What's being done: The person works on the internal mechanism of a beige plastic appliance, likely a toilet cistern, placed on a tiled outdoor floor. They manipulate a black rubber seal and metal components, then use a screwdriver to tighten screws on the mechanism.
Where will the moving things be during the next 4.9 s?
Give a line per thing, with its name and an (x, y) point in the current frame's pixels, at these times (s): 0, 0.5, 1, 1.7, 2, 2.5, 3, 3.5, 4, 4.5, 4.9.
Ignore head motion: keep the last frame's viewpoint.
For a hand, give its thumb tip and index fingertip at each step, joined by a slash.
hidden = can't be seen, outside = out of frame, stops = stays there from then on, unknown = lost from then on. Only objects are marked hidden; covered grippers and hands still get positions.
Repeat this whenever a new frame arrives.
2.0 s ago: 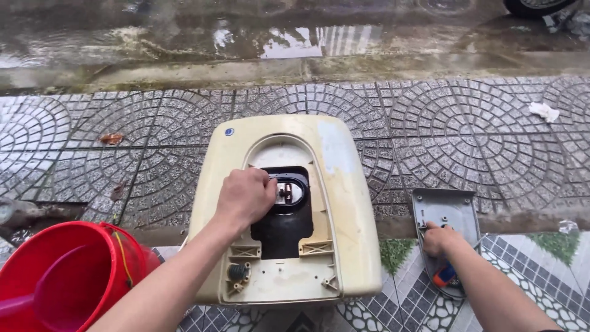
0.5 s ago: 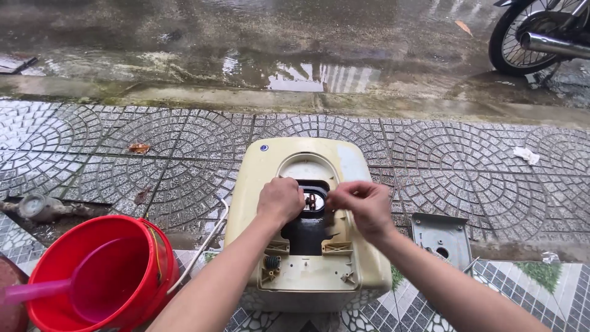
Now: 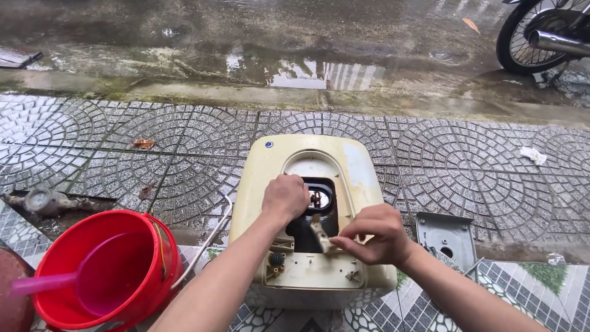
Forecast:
metal clamp bracket: (320, 234) (313, 242) (315, 247) (319, 254) (320, 250) (322, 243) (311, 245) (310, 248) (311, 242) (308, 249) (324, 211)
right hand: (329, 239)/(337, 239) (323, 263)/(304, 226) (334, 230)/(329, 191) (322, 268)/(313, 247) (334, 267)/(312, 255) (328, 226)/(318, 222) (320, 233)/(316, 233) (323, 252)/(319, 247) (331, 239)/(327, 239) (316, 251)/(317, 245) (322, 198)/(319, 201)

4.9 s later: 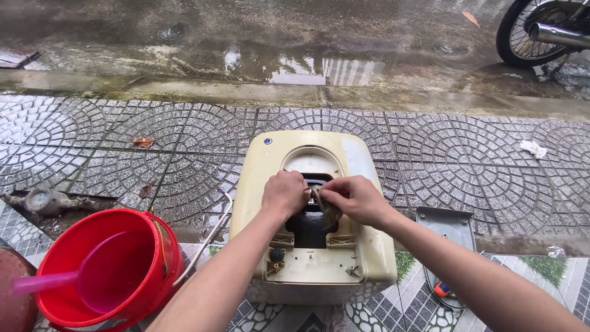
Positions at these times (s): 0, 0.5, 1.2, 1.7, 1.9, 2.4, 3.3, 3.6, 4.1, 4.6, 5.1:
metal clamp bracket: (324, 207) (316, 228) (316, 233) (316, 225) (318, 187) (314, 192) (310, 194) stops
right hand: (322, 194)/(319, 197) (326, 229)/(315, 215) (324, 248)/(304, 222) (318, 238)/(306, 206) (313, 211)/(319, 170) (316, 211)/(313, 175) (312, 200)/(304, 188) (311, 196)/(310, 191) (311, 195)/(312, 194) (312, 194)/(313, 191) (429, 209)/(429, 209)

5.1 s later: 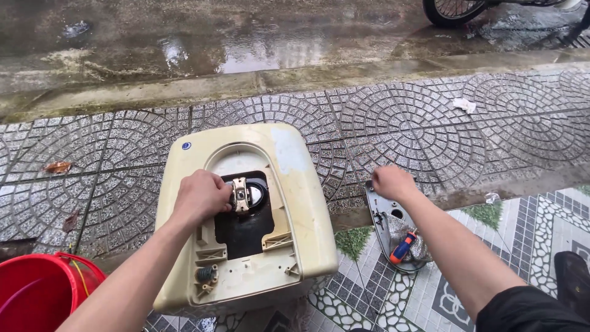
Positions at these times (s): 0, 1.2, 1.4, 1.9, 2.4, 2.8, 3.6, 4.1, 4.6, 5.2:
orange and blue screwdriver: (403, 248) (403, 248) (403, 248) (409, 251) (418, 238) (428, 225) (418, 217) (288, 192) (195, 198) (384, 198)
silver mesh scouring cloth: (406, 235) (406, 235) (406, 235) (416, 233) (402, 239) (396, 234) (416, 176) (409, 189) (401, 205) (401, 205)
right hand: (373, 183)/(373, 183) (385, 233)/(383, 222) (383, 240)/(377, 221) (400, 241)/(421, 239) (392, 217)/(413, 227) (411, 214)/(417, 207) (409, 190)/(418, 196) (311, 159)/(312, 151) (243, 196)/(247, 191) (387, 225)/(390, 203)

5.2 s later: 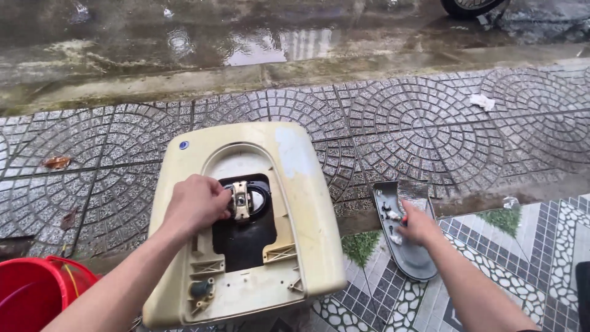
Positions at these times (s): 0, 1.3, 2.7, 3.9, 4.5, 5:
orange and blue screwdriver: (405, 218) (387, 225) (405, 191) (245, 183) (247, 185) (253, 185)
right hand: (397, 231)/(402, 207) (390, 228)/(388, 226) (388, 196)/(400, 192) (242, 201)/(239, 190) (245, 212)/(245, 193) (241, 211)/(250, 193)

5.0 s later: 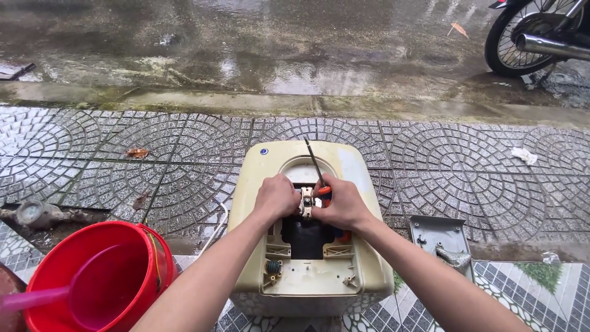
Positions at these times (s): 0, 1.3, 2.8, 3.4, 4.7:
orange and blue screwdriver: (324, 190) (404, 203) (439, 297) stops
left hand: (293, 195)/(292, 200) (295, 197)/(297, 206) (297, 196)/(289, 192) (297, 195)/(290, 192) (152, 200)/(156, 203)
right hand: (307, 210)/(316, 197) (407, 183)/(404, 186) (310, 207)/(310, 199) (313, 208)/(315, 197) (321, 187)/(318, 177)

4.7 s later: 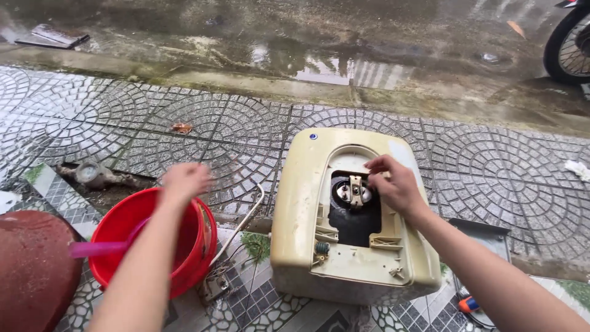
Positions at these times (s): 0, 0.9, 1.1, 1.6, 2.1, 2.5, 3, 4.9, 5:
beige plastic appliance: (354, 214) (354, 214) (354, 214) (354, 214) (348, 210) (407, 199) (430, 187) (327, 168) (323, 168)
metal clamp bracket: (356, 190) (352, 194) (352, 193) (351, 193) (448, 172) stops
pink plastic water scoop: (134, 243) (143, 231) (151, 235) (149, 239) (149, 239) (149, 239) (149, 239) hidden hidden
left hand: (203, 173)/(205, 176) (133, 223)/(138, 211) (149, 229)/(152, 224) (213, 224)/(213, 215) (308, 223)/(286, 193) (417, 231)/(350, 182) (392, 251)/(408, 203) (304, 204)/(264, 186) (310, 201)/(272, 182)
right hand: (369, 176)/(367, 167) (357, 192)/(358, 186) (358, 193)/(358, 187) (362, 190)/(361, 187) (376, 214)/(409, 176) (441, 191)/(460, 159) (471, 193)/(495, 168) (333, 251)/(331, 208) (339, 256)/(346, 201)

